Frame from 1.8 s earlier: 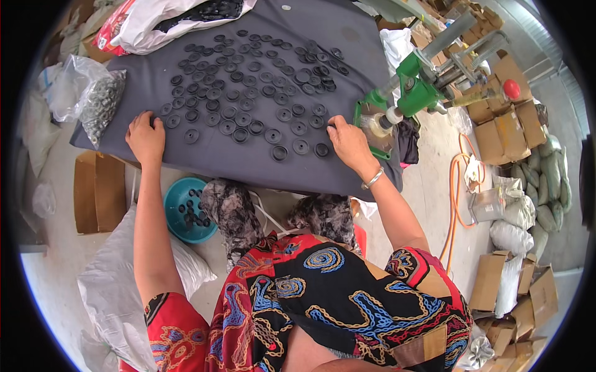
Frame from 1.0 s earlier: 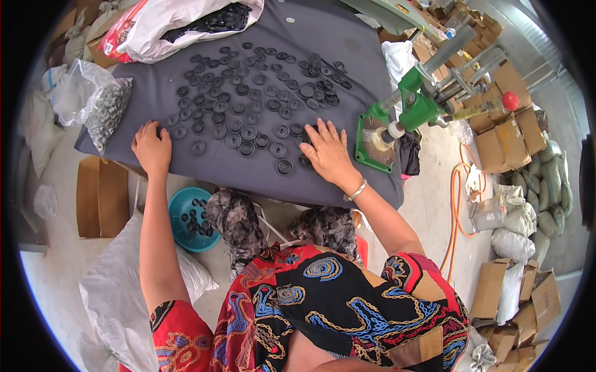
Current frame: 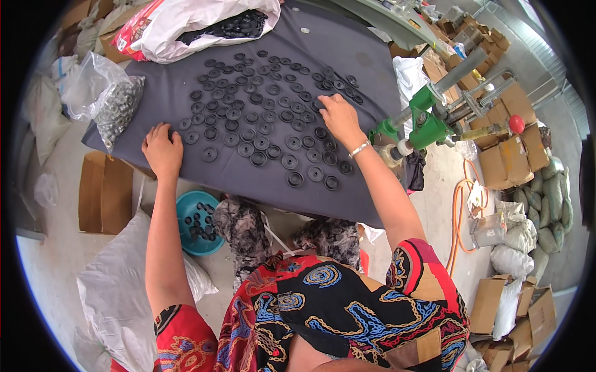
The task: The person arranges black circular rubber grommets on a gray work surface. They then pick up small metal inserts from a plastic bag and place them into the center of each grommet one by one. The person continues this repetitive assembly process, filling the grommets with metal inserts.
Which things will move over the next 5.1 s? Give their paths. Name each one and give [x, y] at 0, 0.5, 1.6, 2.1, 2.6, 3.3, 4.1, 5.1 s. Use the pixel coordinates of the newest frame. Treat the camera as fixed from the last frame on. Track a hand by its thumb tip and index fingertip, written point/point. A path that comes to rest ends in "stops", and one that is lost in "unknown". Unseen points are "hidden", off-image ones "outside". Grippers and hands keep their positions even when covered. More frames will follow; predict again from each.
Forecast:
right hand: [324, 111]/[321, 101] [317, 95]/[322, 83] [331, 86]/[330, 81] [330, 78]/[330, 71] [347, 72]/[347, 71] [341, 106]/[343, 103] [347, 128]/[351, 122] [354, 93]/[353, 89]

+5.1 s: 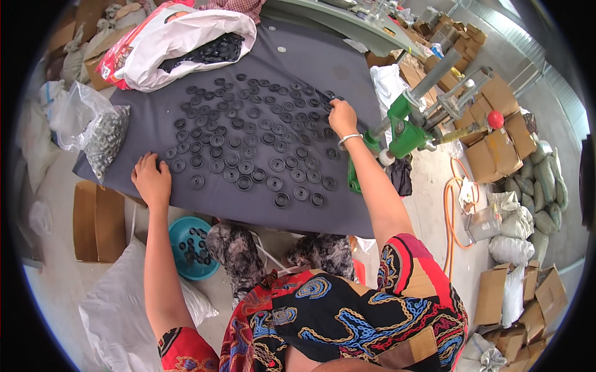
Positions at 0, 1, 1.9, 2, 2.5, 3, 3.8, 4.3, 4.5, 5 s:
right hand: [333, 108]/[331, 104] [338, 99]/[343, 95] [329, 99]/[337, 94] [300, 111]/[303, 102] [285, 120]/[286, 114] [327, 91]/[330, 90] [222, 199]/[213, 190] [338, 94]/[339, 93] [344, 98]/[345, 97] [318, 91]/[322, 83]

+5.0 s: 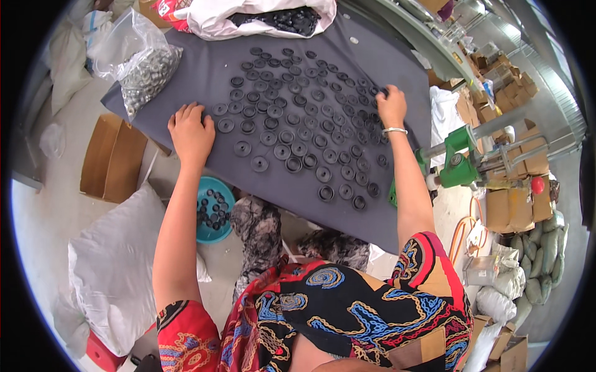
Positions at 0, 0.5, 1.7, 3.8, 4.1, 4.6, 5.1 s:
black rubber grommet: [382, 93] [282, 181] stops
right hand: [383, 93]/[388, 87] [287, 192]/[282, 174] [287, 125]/[283, 111] [331, 202]/[337, 182] stops

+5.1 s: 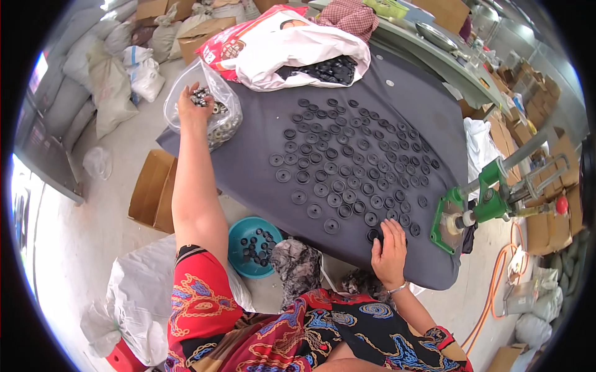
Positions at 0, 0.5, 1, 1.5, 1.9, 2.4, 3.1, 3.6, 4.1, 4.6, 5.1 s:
handful of metal inserts: [199, 97] [208, 108] [298, 238] [300, 241] [291, 239] [289, 238] [295, 241] [287, 236] [287, 235] [295, 243] [314, 263]
round metal insert: hidden hidden hidden [304, 231] [302, 191] [300, 192] stops
round metal insert: hidden hidden hidden hidden hidden hidden [289, 228] [287, 170] [278, 174] stops
left hand: [187, 85]/[195, 84] [195, 99]/[200, 95] [293, 218]/[298, 218] [297, 222]/[302, 222] [282, 223]/[291, 219] [278, 223]/[288, 217] [283, 222]/[296, 208] [266, 218]/[289, 211] [263, 219]/[289, 211] [272, 210]/[296, 212] [301, 236]/[316, 243]
right hand: [378, 240]/[384, 224] [377, 238]/[383, 222] [318, 253]/[305, 239] [320, 249]/[311, 237] [310, 194]/[304, 186] [305, 194]/[301, 188] [294, 229]/[288, 225] [292, 173]/[290, 167] [284, 178]/[282, 170] [304, 243]/[293, 228] [316, 251]/[314, 245]

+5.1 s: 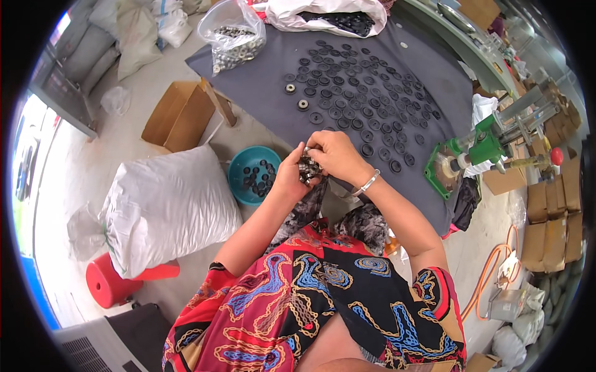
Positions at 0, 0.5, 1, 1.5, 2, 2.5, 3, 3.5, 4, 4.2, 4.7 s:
handful of metal inserts: [308, 168] [319, 172] [326, 151] [316, 113] [265, 82] [253, 91] [265, 92] [274, 89] [268, 93] stops
round metal insert: [307, 151] [319, 153] [325, 130] [311, 92] [308, 59] [292, 75] [277, 76] stops
round metal insert: hidden hidden hidden hidden hidden hidden hidden [269, 73] [304, 78] [304, 78] [296, 79]
left hand: [300, 140]/[312, 148] [312, 141]/[323, 150] [321, 124]/[329, 133] [310, 90]/[319, 101] [251, 71]/[256, 70] [239, 83]/[245, 80] [251, 79]/[259, 75] [262, 72]/[272, 69] [254, 81]/[264, 76] stops
right hand: [312, 152]/[310, 148] [321, 156]/[324, 152] [329, 137]/[325, 127] [316, 100]/[313, 90] [312, 65]/[310, 60] [295, 77]/[293, 74] [282, 75]/[284, 72] [271, 75]/[267, 75] [308, 81]/[307, 76] [307, 82]/[306, 77] [299, 79]/[301, 77]

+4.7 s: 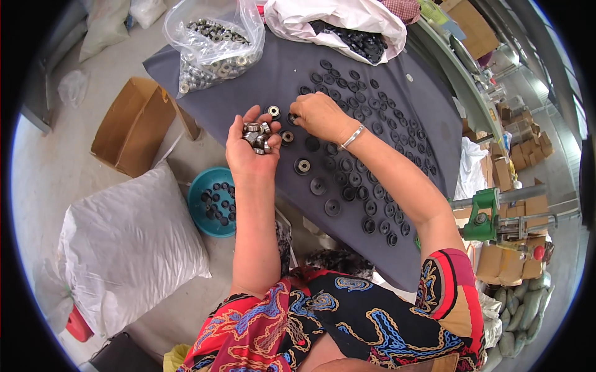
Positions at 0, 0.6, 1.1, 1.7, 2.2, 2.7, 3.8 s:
handful of metal inserts: [257, 137] [272, 140] [263, 137] [269, 140] [286, 147] [289, 144] [278, 142]
round metal insert: hidden [268, 123] [311, 98] [294, 94] stops
round metal insert: hidden hidden hidden hidden [286, 123] [288, 118] [320, 86]
black rubber grommet: hidden hidden [305, 104] [293, 97] stops
left hand: [237, 118]/[257, 109] [252, 114]/[272, 109] [243, 120]/[262, 109] [249, 118]/[265, 110] [278, 112]/[291, 110] [279, 111]/[291, 121] [266, 116]/[280, 114]
right hand: [297, 118]/[300, 115] [279, 120]/[272, 113] [311, 104]/[311, 96] [292, 99]/[290, 92] [288, 129]/[282, 126] [294, 119]/[290, 114] [321, 90]/[320, 84]

